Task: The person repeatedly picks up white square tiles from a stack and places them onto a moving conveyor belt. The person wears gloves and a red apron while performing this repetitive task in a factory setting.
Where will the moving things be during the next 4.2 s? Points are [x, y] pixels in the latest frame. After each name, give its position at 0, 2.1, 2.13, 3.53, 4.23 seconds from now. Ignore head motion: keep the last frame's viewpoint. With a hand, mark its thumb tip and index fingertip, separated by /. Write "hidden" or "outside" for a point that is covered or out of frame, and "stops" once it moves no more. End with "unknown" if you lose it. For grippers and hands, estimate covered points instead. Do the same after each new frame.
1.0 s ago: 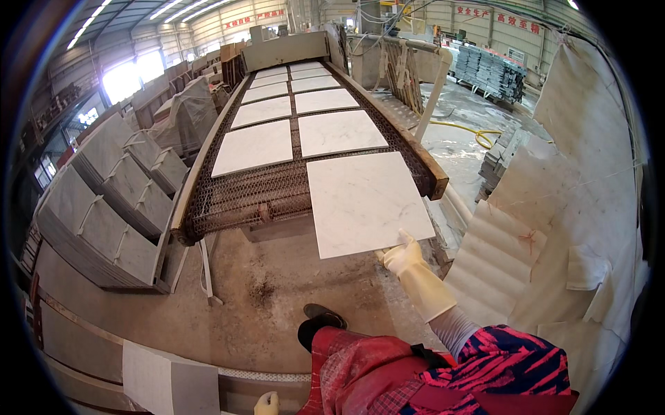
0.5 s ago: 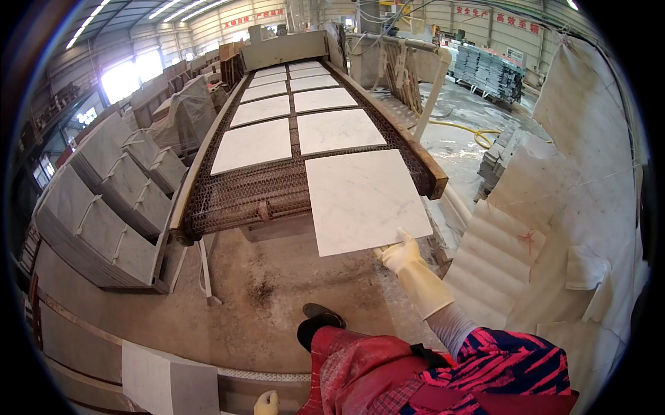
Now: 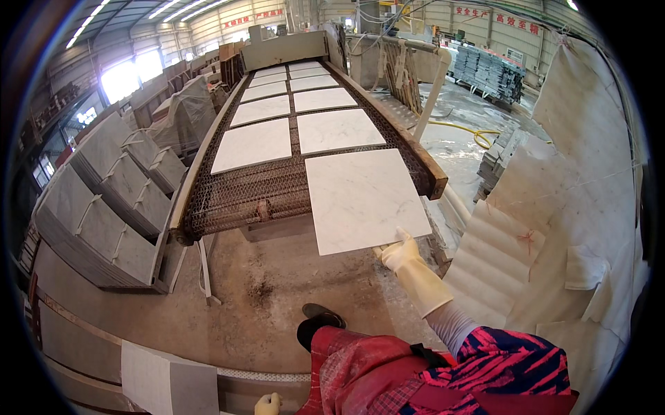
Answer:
white square marble tile: hidden [364, 191] [364, 191] [363, 186] [353, 179]

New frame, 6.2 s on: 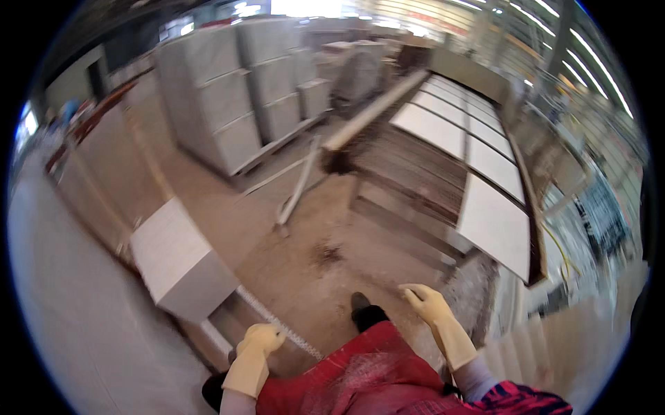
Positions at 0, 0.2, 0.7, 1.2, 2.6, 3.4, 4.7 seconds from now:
white square marble tile: [199, 287] [199, 287] [199, 287] [202, 292] [205, 290] [245, 317] [409, 204]
left hand: [284, 334]/[277, 335] [292, 343]/[286, 347] [295, 331]/[293, 338] [289, 328]/[292, 330] [290, 330]/[294, 328] [271, 324]/[273, 327] [311, 211]/[317, 201]
right hand: [408, 292]/[403, 287] [373, 293]/[369, 291] [231, 268]/[232, 257] [200, 281]/[185, 267] [208, 283]/[192, 273] [266, 318]/[273, 311] [455, 222]/[440, 222]

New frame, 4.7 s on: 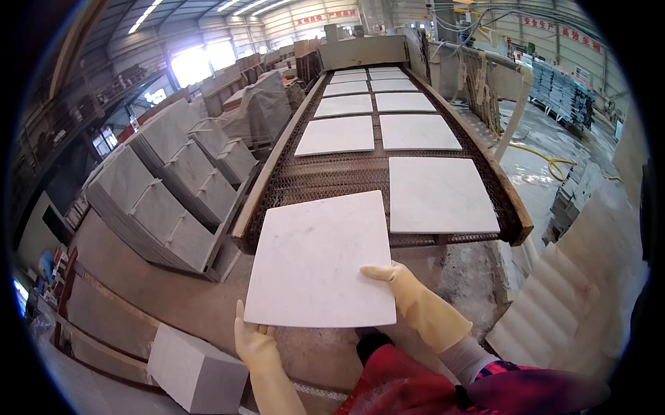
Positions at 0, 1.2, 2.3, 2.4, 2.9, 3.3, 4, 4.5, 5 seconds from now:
white square marble tile: [441, 193] [441, 193] [441, 193] [441, 193] [441, 193] [438, 184] [437, 183] [428, 173] [428, 173]
white square marble tile: [324, 259] [324, 228] [329, 191] [332, 191] [331, 185] [327, 180] stops
left hand: [235, 320]/[241, 303] [279, 282]/[292, 272] [297, 335]/[305, 331] [288, 362]/[296, 357] [293, 412]/[297, 403] [299, 414]/[303, 408] [313, 410]/[317, 407] [315, 413]/[319, 409] [299, 413]/[302, 409]
right hand: [366, 269]/[358, 268] [329, 282]/[317, 264] [326, 227]/[319, 215] [327, 225]/[320, 214] [327, 222]/[323, 210] [377, 223]/[383, 220] [394, 234]/[388, 226] [398, 225]/[395, 221] [380, 230]/[385, 231]

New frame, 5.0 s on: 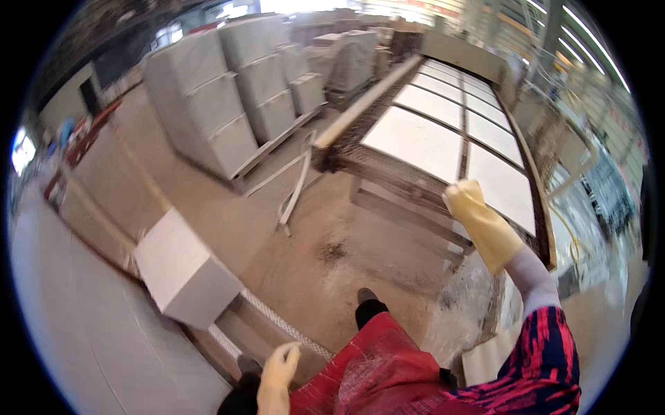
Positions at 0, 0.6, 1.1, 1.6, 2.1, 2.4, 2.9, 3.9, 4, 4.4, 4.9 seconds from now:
white square marble tile: [203, 294] [203, 294] [210, 294] [211, 293] [238, 313] [242, 317] [279, 327] [444, 288] [458, 284] [475, 271] [471, 267]
left hand: [295, 349]/[297, 345] [279, 336]/[282, 335] [280, 340]/[282, 337] [296, 337]/[297, 332] [305, 339]/[304, 335] [287, 338]/[289, 334] [273, 333]/[276, 335] [386, 298]/[390, 301] [405, 287]/[409, 292] [439, 257]/[440, 262] [443, 251]/[442, 260]
right hand: [452, 201]/[456, 204] [249, 300]/[234, 289] [202, 289]/[184, 278] [205, 290]/[190, 282] [236, 308]/[230, 306] [246, 318]/[240, 315] [288, 329]/[293, 323] [509, 307]/[496, 300] [522, 300]/[509, 297] [531, 285]/[518, 283] [526, 281]/[514, 279]

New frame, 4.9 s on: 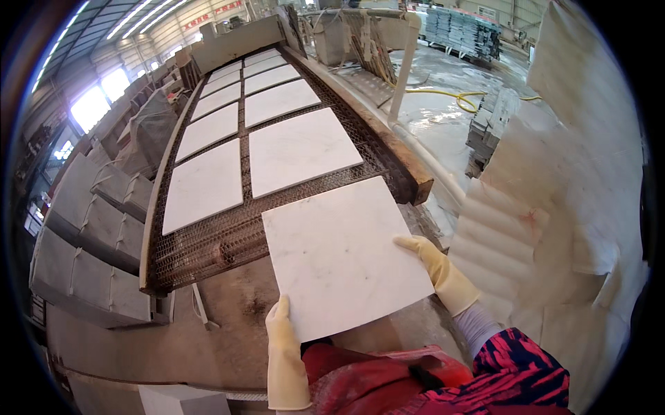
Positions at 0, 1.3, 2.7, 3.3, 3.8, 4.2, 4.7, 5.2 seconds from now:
white square marble tile: [343, 257] [336, 254] [341, 244] [339, 241] [340, 240] [341, 238] [339, 235] [339, 232]
left hand: [283, 295]/[294, 296] [277, 292]/[292, 292] outside/[269, 412] outside/[273, 411] outside/[277, 411] stops
right hand: [399, 239]/[386, 244] [362, 302]/[347, 298] [366, 274]/[359, 271] [364, 274]/[360, 269] [363, 272]/[359, 265] [363, 268]/[357, 262] stops

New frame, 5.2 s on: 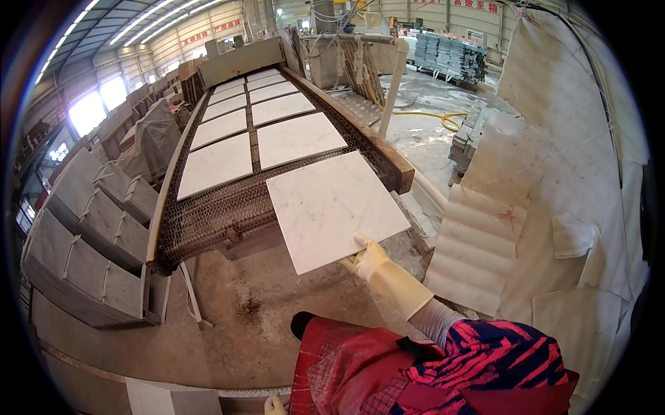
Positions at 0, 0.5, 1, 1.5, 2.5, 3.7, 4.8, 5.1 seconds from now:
white square marble tile: [336, 210] [334, 208] [334, 205] [332, 204] [331, 200] [329, 196] [326, 193] [326, 192]

